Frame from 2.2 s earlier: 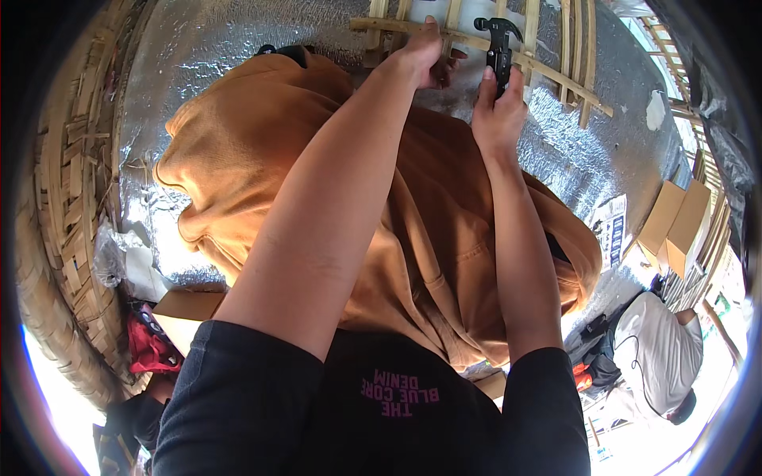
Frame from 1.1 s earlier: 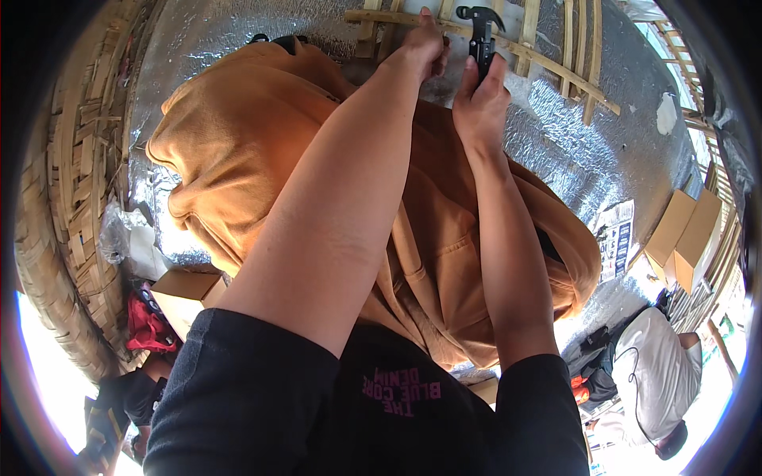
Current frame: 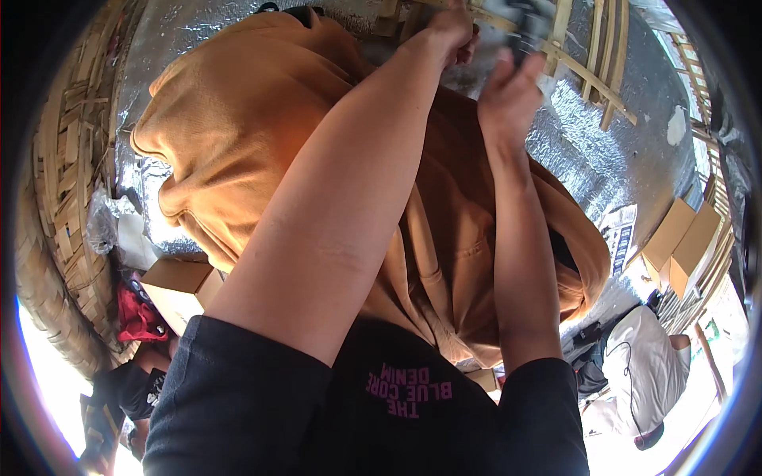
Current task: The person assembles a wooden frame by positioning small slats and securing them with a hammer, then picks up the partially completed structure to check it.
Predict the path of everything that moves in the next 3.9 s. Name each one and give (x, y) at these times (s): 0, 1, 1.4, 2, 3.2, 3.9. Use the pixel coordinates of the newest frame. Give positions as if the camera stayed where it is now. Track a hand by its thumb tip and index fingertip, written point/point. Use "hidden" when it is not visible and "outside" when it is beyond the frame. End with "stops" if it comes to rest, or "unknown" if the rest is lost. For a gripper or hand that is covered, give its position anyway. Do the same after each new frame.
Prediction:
black claw hammer: (524, 31) (527, 45) (520, 41) (507, 41) (498, 42) (514, 36)
wooden slat frame: (506, 19) (511, 29) (508, 28) (537, 40) (546, 38) (551, 35)
left hand: (464, 15)/(472, 33) (464, 5)/(477, 34) (465, 3)/(478, 31) (465, 3)/(477, 28) outside/(461, 13) outside/(482, 20)
right hand: (502, 54)/(516, 56) (500, 54)/(514, 51) (497, 55)/(512, 55) (493, 55)/(509, 57) (501, 53)/(518, 56) (485, 47)/(502, 56)

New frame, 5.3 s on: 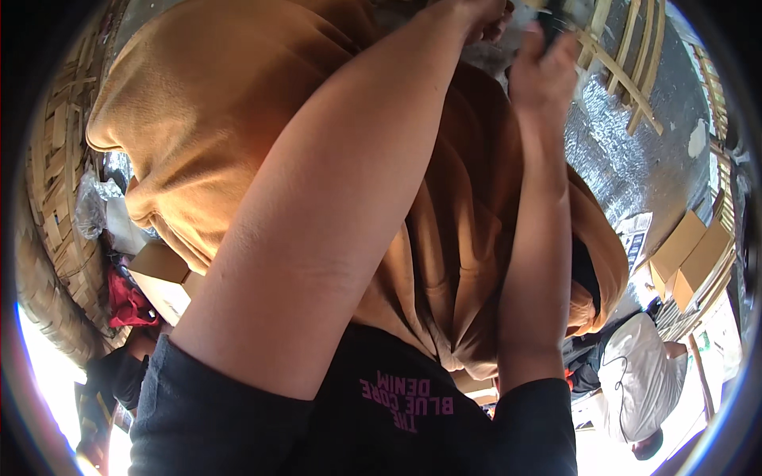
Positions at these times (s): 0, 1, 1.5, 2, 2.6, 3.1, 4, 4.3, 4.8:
black claw hammer: (552, 19) (541, 19) (625, 43) (648, 55) (652, 56) (662, 62) (735, 249) (717, 282) (720, 262)
wooden slat frame: (586, 29) (573, 18) (555, 9) outside outside outside outside outside outside
left hand: (508, 24)/(500, 6) outside/(506, 12) outside/(509, 3) outside/(509, 2) outside outside outside outside outside
right hand: (540, 30)/(543, 42) (525, 32)/(545, 44) (601, 39)/(595, 42) (631, 45)/(622, 50) (635, 46)/(624, 50) (648, 48)/(636, 55) (742, 254)/(738, 234) (723, 288)/(722, 272) (727, 266)/(724, 245)

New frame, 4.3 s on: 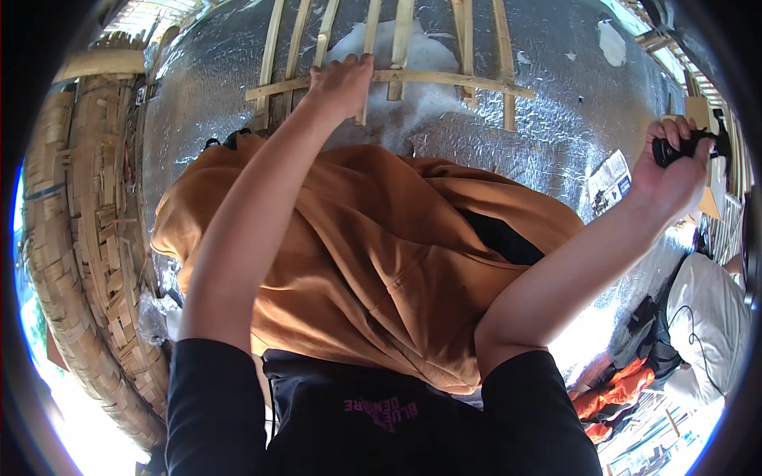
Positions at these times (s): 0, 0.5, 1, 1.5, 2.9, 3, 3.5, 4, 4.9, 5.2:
black claw hammer: (693, 144) (678, 121) (572, 90) (539, 87) (535, 102) (532, 101) (522, 107) (534, 94) (555, 86) (547, 98)
wooden slat frame: (383, 57) (381, 53) (381, 48) (383, 50) (382, 48) (380, 47) (383, 40) (390, 20) outside (484, 46)
left hand: (348, 85)/(362, 64) (341, 80)/(351, 65) (461, 89)/(471, 69) (482, 87)/(487, 81) (489, 79)/(497, 71) (490, 75)/(499, 66) (497, 74)/(505, 61) (492, 61)/(513, 51) (504, 34)/(516, 18) (508, 37)/(518, 22)
right hand: (704, 142)/(689, 128) (686, 116)/(667, 101) (555, 92)/(558, 92) (523, 94)/(518, 95) (525, 89)/(518, 87) (524, 88)/(517, 86) (511, 93)/(507, 92) (520, 85)/(513, 87) (539, 69)/(532, 70) (546, 62)/(535, 67)

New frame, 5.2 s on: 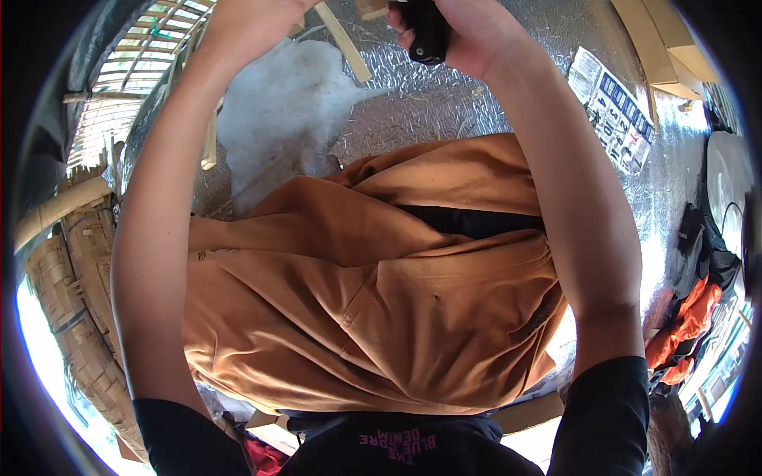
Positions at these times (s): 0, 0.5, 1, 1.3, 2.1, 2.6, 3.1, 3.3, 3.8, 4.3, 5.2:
black claw hammer: (425, 24) (415, 27) (414, 26) (412, 26) (413, 28) (422, 29) (448, 35) (451, 36) (448, 35) (454, 35) (458, 29)
wooden slat frame: (312, 21) (321, 19) (314, 21) (314, 24) (314, 27) (325, 36) (263, 69) (266, 71) (265, 74) (276, 72) (276, 79)
left hand: outside outside (319, 1)/outside (321, 0)/outside outside (338, 7)/outside (381, 38)/(392, 21) (387, 46)/(396, 26) (422, 53)/(382, 4) (405, 27)/(432, 57) (377, 23)/(427, 33)
right hand: outside/(384, 0) outside/(374, 4) outside/(372, 2) outside outside/(369, 1) (386, 0)/(378, 7) (417, 32)/(420, 32) (422, 33)/(424, 33) (422, 19)/(425, 26) (427, 13)/(428, 23) (424, 16)/(437, 30)

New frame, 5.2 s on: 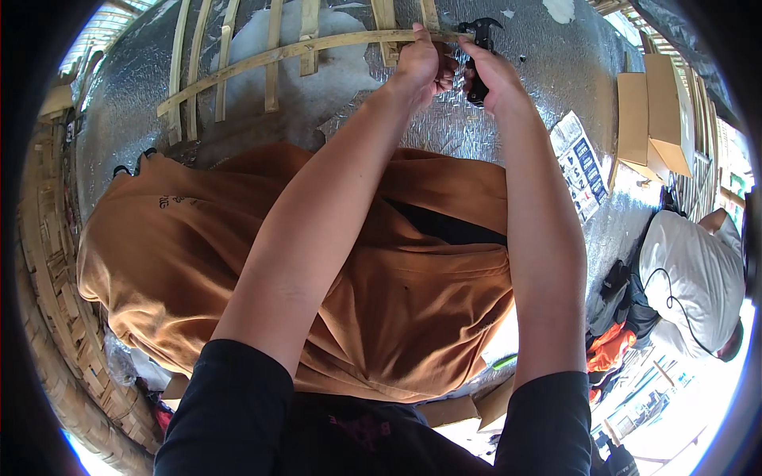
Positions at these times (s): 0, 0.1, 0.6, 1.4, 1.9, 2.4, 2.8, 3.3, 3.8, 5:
black claw hammer: (480, 59) (481, 55) (500, 28) (480, 57) (479, 59) (480, 53) (503, 41) (495, 48) (487, 39) (490, 67)
wooden slat frame: (293, 36) (290, 36) (294, 43) (293, 55) (298, 56) (297, 56) (293, 64) (293, 63) (297, 63) (310, 71)
left hand: (414, 24)/(451, 52) (413, 23)/(449, 52) (418, 27)/(448, 57) (423, 39)/(451, 68) (424, 37)/(453, 67) (428, 39)/(457, 68) (422, 40)/(451, 73) (425, 41)/(451, 71) (431, 49)/(454, 72) (432, 53)/(457, 77)
right hand: (458, 37)/(460, 52) (458, 40)/(462, 54) (486, 38)/(491, 47) (488, 63)/(497, 66) (498, 56)/(510, 58) (498, 56)/(505, 55) (491, 66)/(502, 60) (493, 74)/(503, 76) (490, 64)/(498, 74) (494, 71)/(504, 70)

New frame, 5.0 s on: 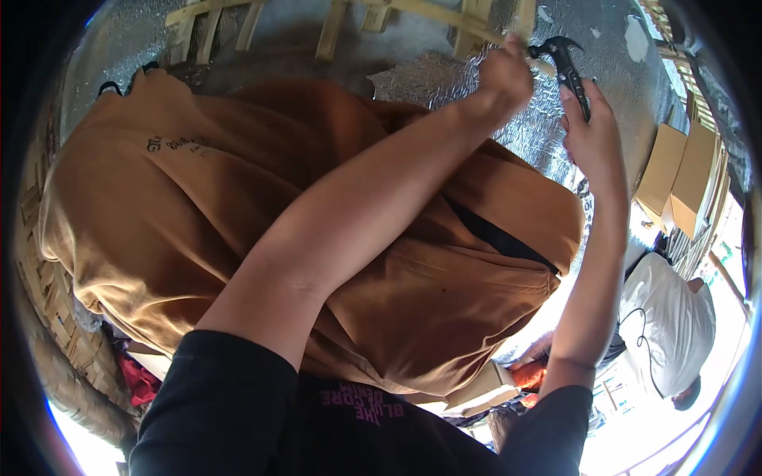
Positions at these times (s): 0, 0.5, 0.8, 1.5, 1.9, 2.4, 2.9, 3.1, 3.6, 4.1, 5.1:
black claw hammer: (569, 74) (663, 107) (631, 100) (607, 73) (597, 66) (589, 64) (583, 72) (565, 81) (549, 85) (550, 68) (550, 75)
wooden slat frame: (363, 6) outside outside outside outside outside outside stops
left hand: (506, 32)/(519, 64) (516, 20)/(533, 57) (522, 8)/(546, 42) (503, 9)/(514, 40) (503, 19)/(500, 33) (497, 26)/(506, 52) (499, 98)/(483, 64) (503, 62)/(485, 5) (493, 78)/(480, 8) (498, 84)/(482, 12) (496, 82)/(486, 16)
right hand: (575, 81)/(579, 82) (651, 105)/(637, 104) (629, 101)/(615, 102) (600, 76)/(588, 84) (590, 72)/(579, 77) (582, 69)/(571, 75) (579, 79)/(573, 86) (575, 91)/(574, 99) (550, 81)/(570, 102) (548, 62)/(570, 77) (570, 75)/(584, 82)

